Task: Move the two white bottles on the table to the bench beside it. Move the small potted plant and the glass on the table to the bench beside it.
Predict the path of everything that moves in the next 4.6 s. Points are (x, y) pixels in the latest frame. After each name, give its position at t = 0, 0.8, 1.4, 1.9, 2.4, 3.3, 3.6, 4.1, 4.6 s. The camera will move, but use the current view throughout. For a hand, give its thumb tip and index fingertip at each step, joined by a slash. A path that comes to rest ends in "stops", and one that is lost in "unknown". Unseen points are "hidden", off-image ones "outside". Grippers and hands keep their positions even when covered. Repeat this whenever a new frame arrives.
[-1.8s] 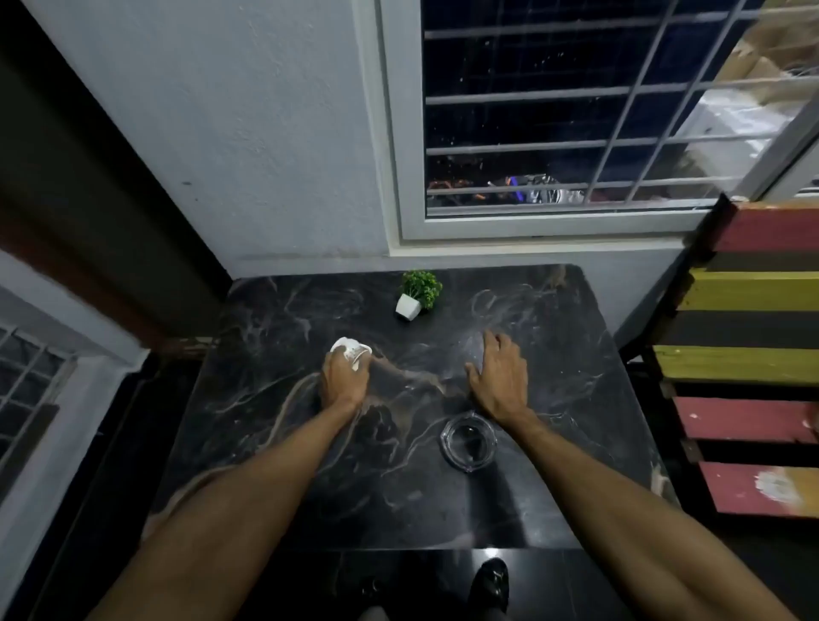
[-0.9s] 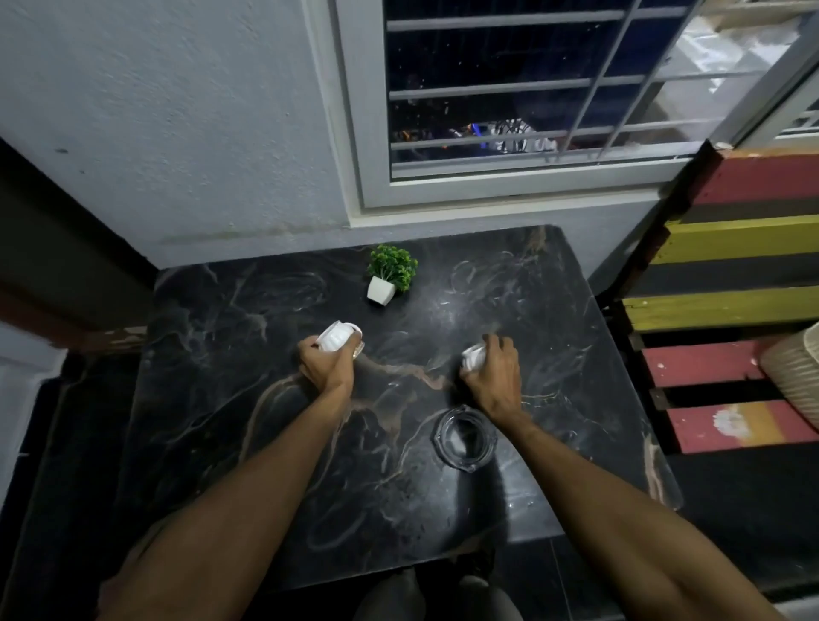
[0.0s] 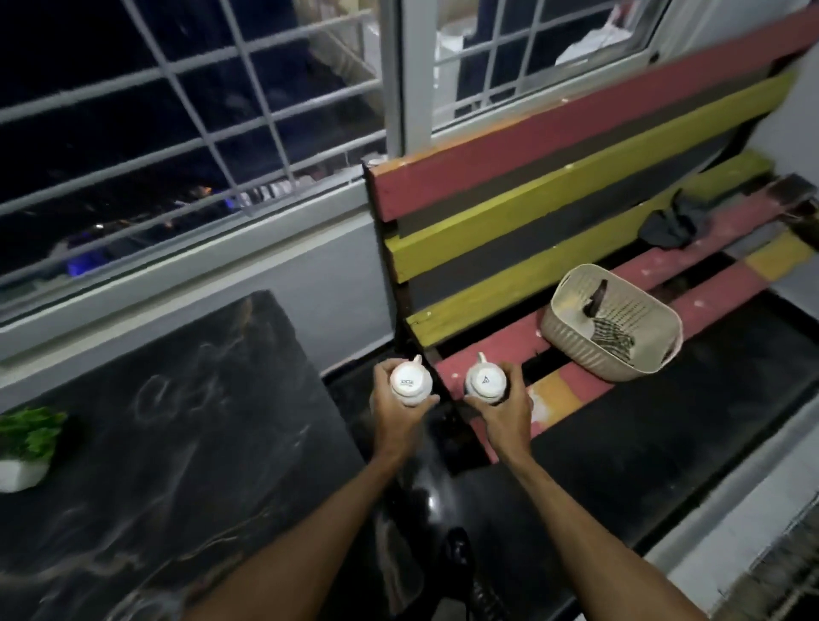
small white ceramic cup: (409, 382) (462, 362) stops
small white ceramic cup: (486, 382) (505, 345) stops
small plant in white pot: (26, 448) (26, 448) (26, 448) (26, 448) (26, 448) (16, 455) (66, 482) (401, 403) (499, 409)
clear glass: outside outside outside outside outside (113, 568) (149, 543) (472, 432) (553, 402)
left hand: (440, 402)/(404, 373) (485, 372)/(455, 356) (484, 389)/(442, 352) (335, 426)/(320, 398) (31, 604)/(16, 576) (30, 487)/(12, 481) (93, 522)/(63, 496) (414, 439)/(395, 409) (501, 427)/(493, 413)
right hand: (465, 401)/(490, 374) (495, 357)/(509, 337) (500, 368)/(519, 338) (379, 414)/(384, 381) (124, 620)/(142, 580) (145, 568)/(134, 557) (182, 543)/(174, 528) (499, 441)/(495, 426) (577, 413)/(572, 405)

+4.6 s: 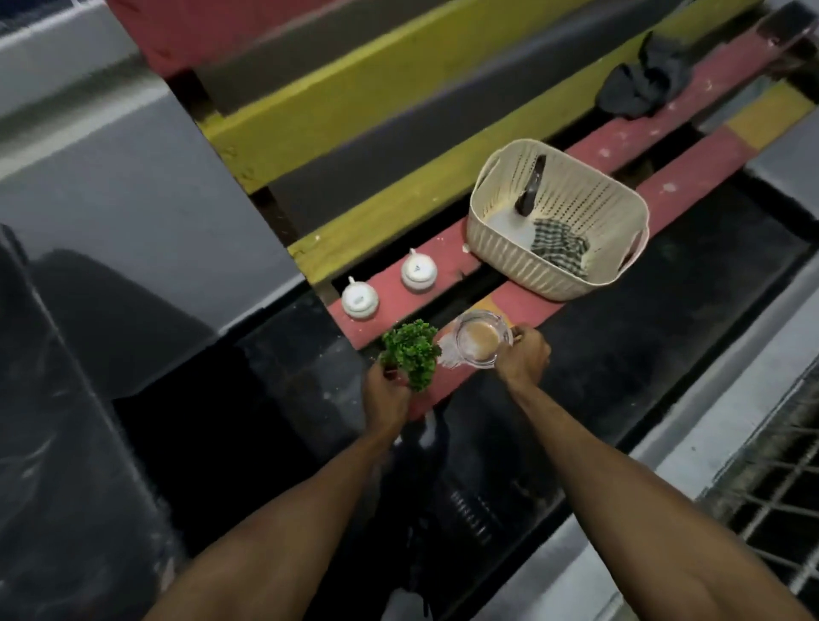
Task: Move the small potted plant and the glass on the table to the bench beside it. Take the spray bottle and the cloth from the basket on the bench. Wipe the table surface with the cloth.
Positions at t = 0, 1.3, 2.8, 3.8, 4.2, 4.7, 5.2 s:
small plant in white pot: (408, 356) (424, 364) stops
white spray bottle with black nozzle: (517, 215) (517, 215) (524, 131) outside outside outside outside
checkered cloth: (559, 246) (559, 246) (569, 176) outside outside outside outside
left hand: (411, 380)/(403, 363) (417, 335)/(417, 281) (527, 109)/(520, 110) outside outside outside outside
right hand: (512, 349)/(506, 339) (533, 320)/(553, 290) (585, 177)/(577, 162) outside outside outside outside

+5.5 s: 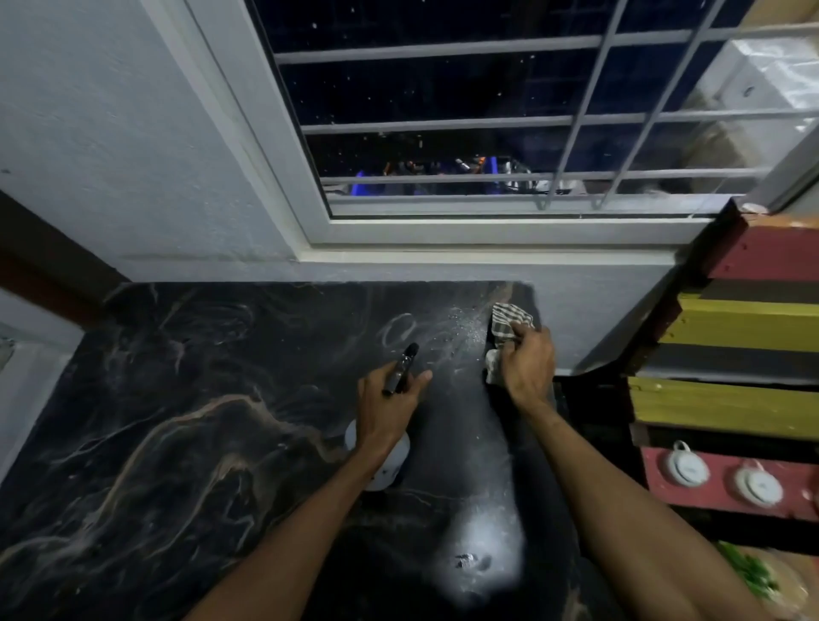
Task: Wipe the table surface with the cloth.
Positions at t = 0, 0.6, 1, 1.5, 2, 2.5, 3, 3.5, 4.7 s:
white spray bottle with black nozzle: (384, 426) (258, 417) (151, 417) (45, 429) (6, 436) (67, 432) (294, 437) (403, 429) (135, 502)
checkered cloth: (508, 334) (328, 334) (300, 313) (205, 310) (113, 292) (178, 351) (411, 359) (526, 308) (280, 357)
left hand: (426, 372)/(407, 395) (293, 357)/(280, 379) (188, 353)/(174, 381) (79, 361)/(67, 386) (34, 368)/(25, 389) (104, 368)/(88, 393) (337, 381)/(320, 397) (444, 370)/(428, 395) (168, 426)/(144, 456)
right hand: (513, 342)/(514, 326) (353, 360)/(337, 334) (309, 347)/(304, 315) (206, 344)/(199, 312) (123, 315)/(121, 294) (211, 369)/(185, 344) (429, 390)/(422, 363) (533, 334)/(529, 319) (286, 395)/(284, 362)

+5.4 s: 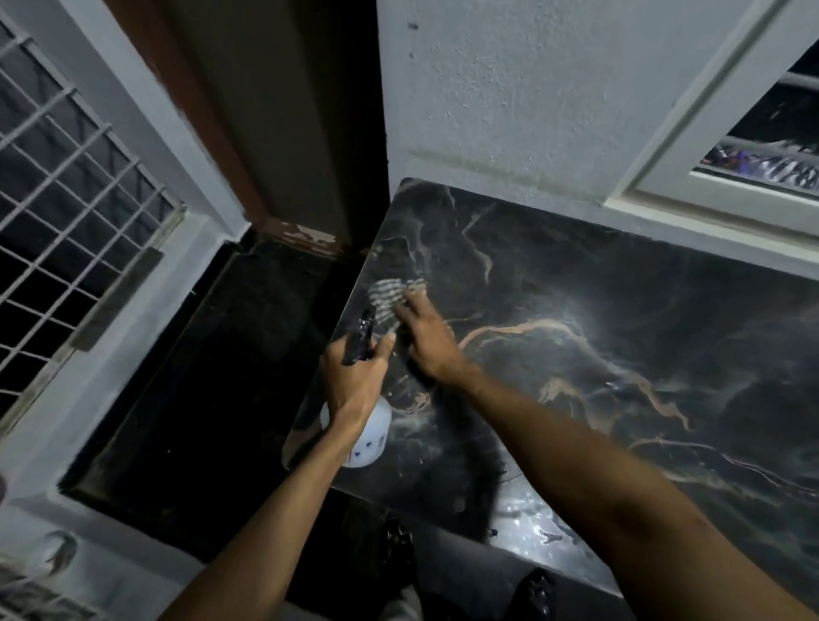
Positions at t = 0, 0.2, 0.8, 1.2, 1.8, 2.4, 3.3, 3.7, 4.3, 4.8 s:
white spray bottle with black nozzle: (357, 403) (334, 409) (445, 528) outside (305, 599) (389, 585) outside outside outside outside
checkered cloth: (395, 302) (405, 294) (579, 412) (501, 448) (293, 450) (461, 466) (598, 483) (523, 490) outside outside
left hand: (388, 333)/(383, 358) (368, 336)/(359, 363) (479, 443)/(467, 475) (465, 511)/(460, 530) (316, 498)/(312, 531) (423, 501)/(413, 533) (561, 584)/outside (487, 549)/(479, 586) outside outside
right hand: (409, 339)/(393, 309) (417, 333)/(405, 300) (610, 466)/(583, 416) (532, 491)/(501, 447) (343, 462)/(301, 438) (510, 517)/(472, 463) (617, 540)/(601, 483) (539, 559)/(520, 493) outside outside

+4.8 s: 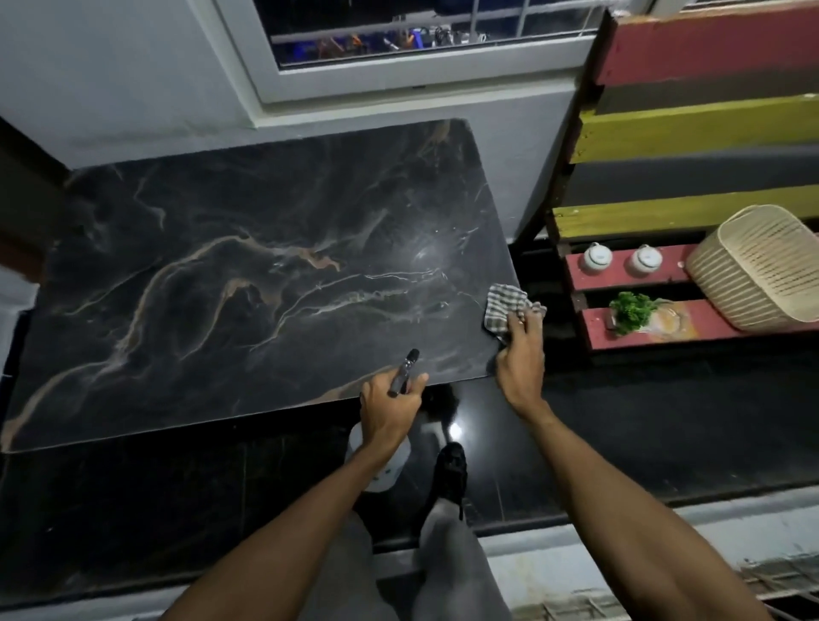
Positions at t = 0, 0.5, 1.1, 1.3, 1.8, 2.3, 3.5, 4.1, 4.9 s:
white spray bottle with black nozzle: (384, 433) (378, 390) (376, 401) (377, 416) (318, 457) (313, 385) (47, 358) outside outside
checkered cloth: (511, 311) (460, 300) (446, 342) (501, 331) (397, 357) (463, 263) (200, 246) (69, 309) (45, 228)
left hand: (424, 373)/(408, 398) (412, 330)/(401, 354) (409, 340)/(398, 365) (413, 354)/(403, 379) (352, 386)/(342, 412) (345, 316)/(331, 344) (64, 290)/(59, 313) (7, 288)/(14, 304) outside/(1, 283)
right hand: (513, 354)/(509, 320) (479, 337)/(466, 300) (477, 373)/(454, 335) (506, 379)/(497, 338) (422, 396)/(405, 357) (463, 306)/(459, 277) (215, 274)/(211, 251) (104, 308)/(60, 297) (67, 247)/(51, 231)

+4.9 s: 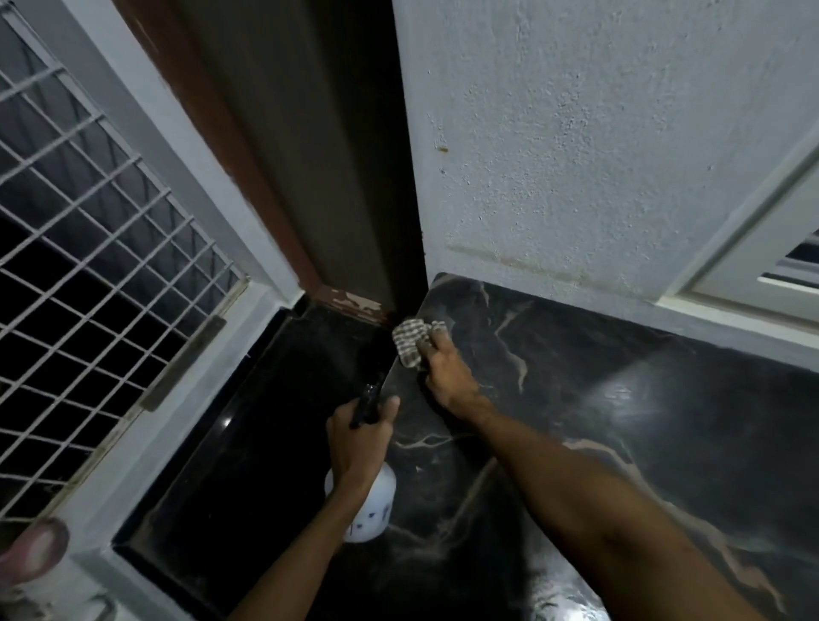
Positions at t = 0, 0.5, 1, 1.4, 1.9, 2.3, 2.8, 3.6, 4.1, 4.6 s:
white spray bottle with black nozzle: (361, 476) (336, 430) (357, 386) (363, 356) (417, 374) (505, 410) (696, 486) outside outside outside
checkered cloth: (417, 341) (416, 367) (462, 318) (422, 293) (562, 333) (709, 395) (814, 397) outside outside outside
left hand: (394, 394)/(390, 420) (375, 363)/(368, 384) (403, 332)/(389, 352) (406, 311)/(391, 326) (472, 325)/(455, 345) (566, 364)/(551, 383) (752, 435)/(735, 460) outside outside outside
right hand: (428, 369)/(418, 343) (453, 395)/(427, 359) (470, 358)/(466, 320) (441, 318)/(430, 289) (565, 368)/(567, 339) (698, 434)/(699, 403) (815, 442)/(810, 403) outside outside outside

